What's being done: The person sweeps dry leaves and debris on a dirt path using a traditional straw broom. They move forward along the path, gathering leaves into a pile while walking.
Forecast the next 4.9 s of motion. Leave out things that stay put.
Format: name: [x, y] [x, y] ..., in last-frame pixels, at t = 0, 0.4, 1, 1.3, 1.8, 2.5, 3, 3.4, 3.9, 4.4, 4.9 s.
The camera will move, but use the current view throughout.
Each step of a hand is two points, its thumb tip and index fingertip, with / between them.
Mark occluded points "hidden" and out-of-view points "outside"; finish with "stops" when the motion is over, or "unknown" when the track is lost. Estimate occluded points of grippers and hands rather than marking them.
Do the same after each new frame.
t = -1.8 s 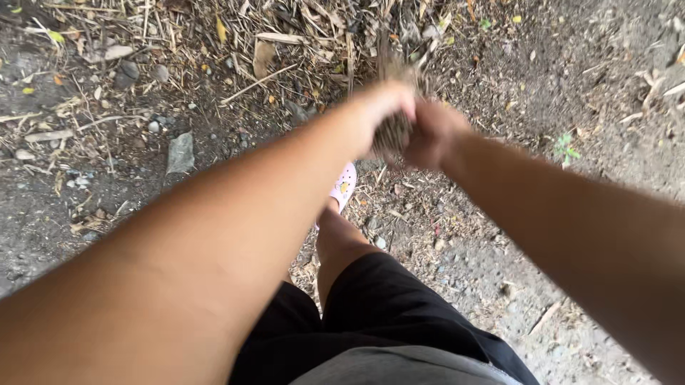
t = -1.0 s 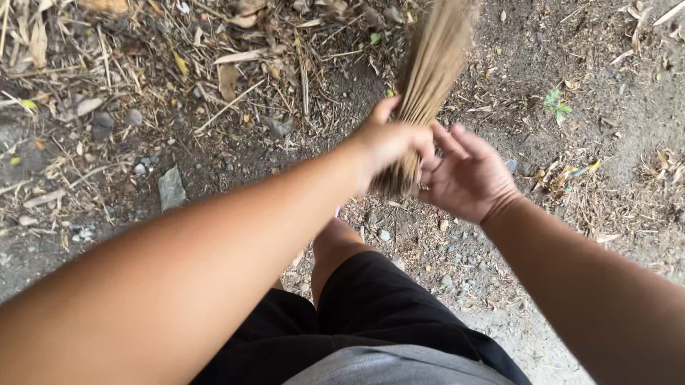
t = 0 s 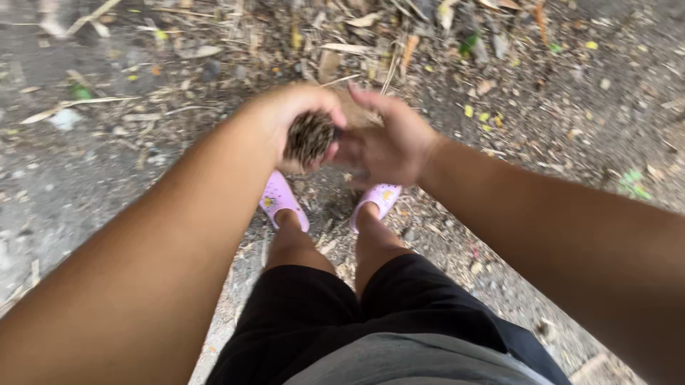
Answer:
straw broom: [332, 123] [218, 39] [53, 19] outside outside outside outside outside outside outside outside
left hand: [345, 117]/[338, 119] [221, 87]/[220, 52] [86, 88]/[90, 91] [172, 19]/[164, 23] outside outside outside outside outside outside outside
right hand: [361, 80]/[322, 129] outside/[216, 60] outside/[211, 7] outside outside outside outside outside outside outside outside

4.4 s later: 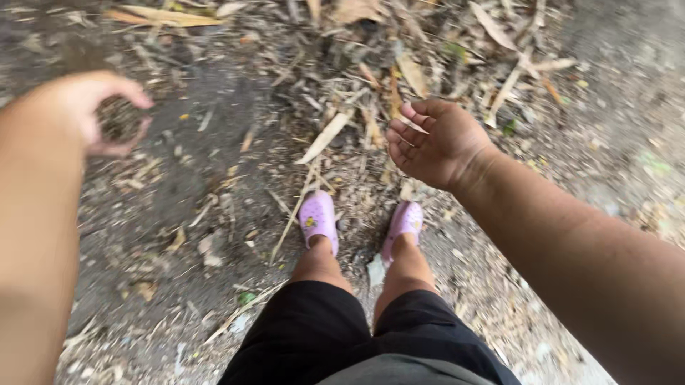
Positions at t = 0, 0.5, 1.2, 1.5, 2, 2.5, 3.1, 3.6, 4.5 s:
straw broom: [116, 112] [236, 40] [296, 64] [173, 218] [329, 196] outside outside outside outside
left hand: [155, 99]/[151, 102] [222, 96]/[223, 54] [276, 109]/[275, 87] [217, 231]/[212, 234] [338, 232]/[327, 219] [2, 105]/outside outside [135, 5]/outside outside
right hand: [415, 106]/[404, 110] [425, 99]/[410, 101] [471, 145]/[457, 145] [467, 184]/[454, 186] [458, 191]/[441, 189] [374, 111]/[361, 114] outside [313, 12]/[294, 13] [368, 72]/[350, 67]

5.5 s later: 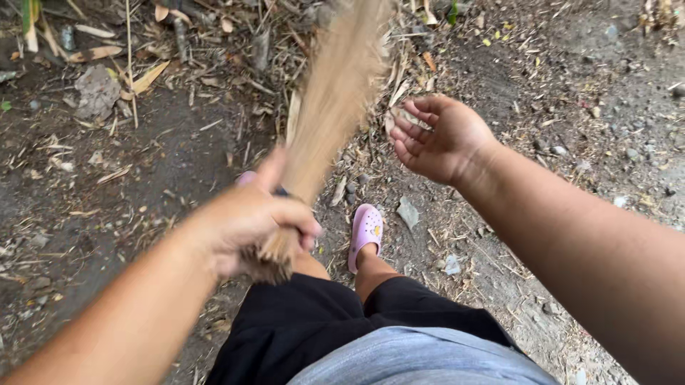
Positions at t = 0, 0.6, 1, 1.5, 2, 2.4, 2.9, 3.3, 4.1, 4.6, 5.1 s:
straw broom: [319, 134] [260, 67] [448, 161] [346, 132] [304, 182] [396, 187] [449, 94] [583, 61] outside outside outside
left hand: [305, 223]/[293, 153] [285, 136]/[258, 74] [450, 172]/[440, 174] [362, 209]/[314, 141] [323, 245]/[306, 201] [347, 370]/[319, 260] [398, 59]/[359, 82] [563, 8]/[497, 65] outside outside outside
right hand: [419, 104]/[404, 106] [467, 110]/[449, 112] [497, 123]/[482, 123] [457, 121]/[444, 127] [429, 152]/[413, 161] [450, 109]/[370, 142] [500, 142]/[474, 138] [610, 83]/[589, 95] outside outside outside

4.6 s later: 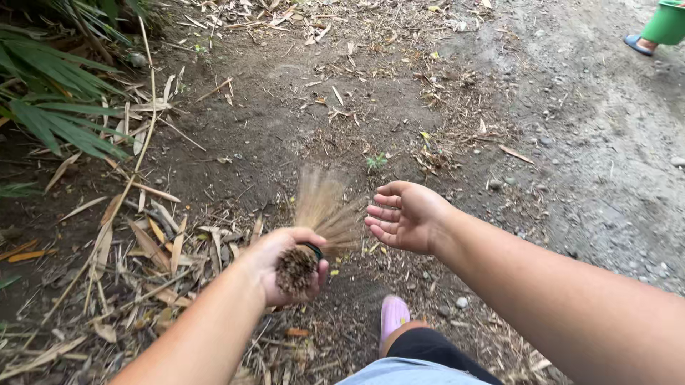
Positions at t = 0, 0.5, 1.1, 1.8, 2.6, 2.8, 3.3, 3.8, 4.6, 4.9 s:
straw broom: [319, 225] [335, 131] [302, 57] outside outside outside outside outside outside outside
left hand: [321, 243]/[315, 252] [344, 141]/[340, 151] [310, 64]/[309, 71] outside/[355, 4] outside outside outside outside outside outside
right hand: [381, 191]/[373, 199] [377, 87]/[371, 95] [353, 17]/[348, 23] outside outside outside outside outside outside outside

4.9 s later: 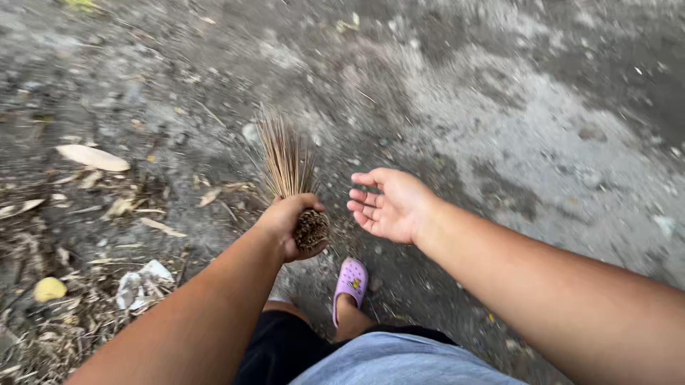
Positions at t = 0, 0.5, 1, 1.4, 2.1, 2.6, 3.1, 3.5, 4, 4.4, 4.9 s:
straw broom: [292, 184] [414, 207] [86, 177] [138, 173] [230, 83] [57, 58] outside [63, 27] outside outside outside
left hand: [322, 206]/[310, 200] [417, 224]/[416, 230] [84, 174]/[89, 188] [111, 182]/[121, 192] [232, 72]/[237, 82] [88, 58]/[89, 72] outside [44, 17]/[52, 27] outside outside outside
right hand: [362, 180]/[355, 181] [428, 208]/[427, 210] [303, 122]/[310, 127] [227, 101]/[234, 107] [208, 16]/[213, 23] outside outside outside outside outside outside

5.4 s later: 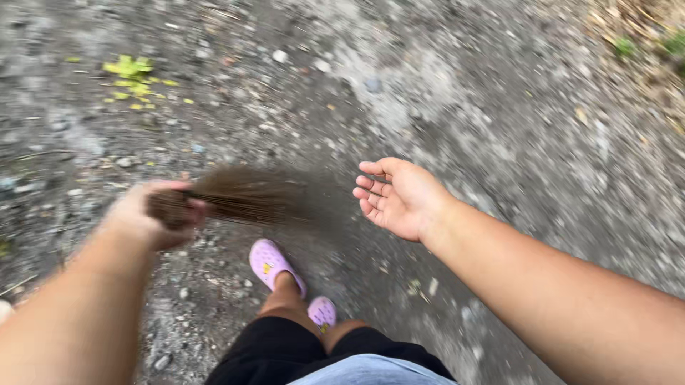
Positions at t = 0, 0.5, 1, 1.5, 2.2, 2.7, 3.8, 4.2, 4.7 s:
straw broom: [223, 199] [208, 142] [2, 236] [286, 87] [90, 60] [111, 88] [104, 32] outside hidden
left hand: [184, 185]/[185, 189] [214, 160]/[212, 165] [16, 226]/[25, 241] [290, 86]/[288, 93] [145, 77]/[135, 86] [86, 109]/[100, 112] [88, 39]/[101, 53] outside outside
right hand: [369, 168]/[364, 169] [298, 119]/[294, 124] [237, 89]/[233, 97] [276, 6]/[273, 16] outside outside outside outside unknown

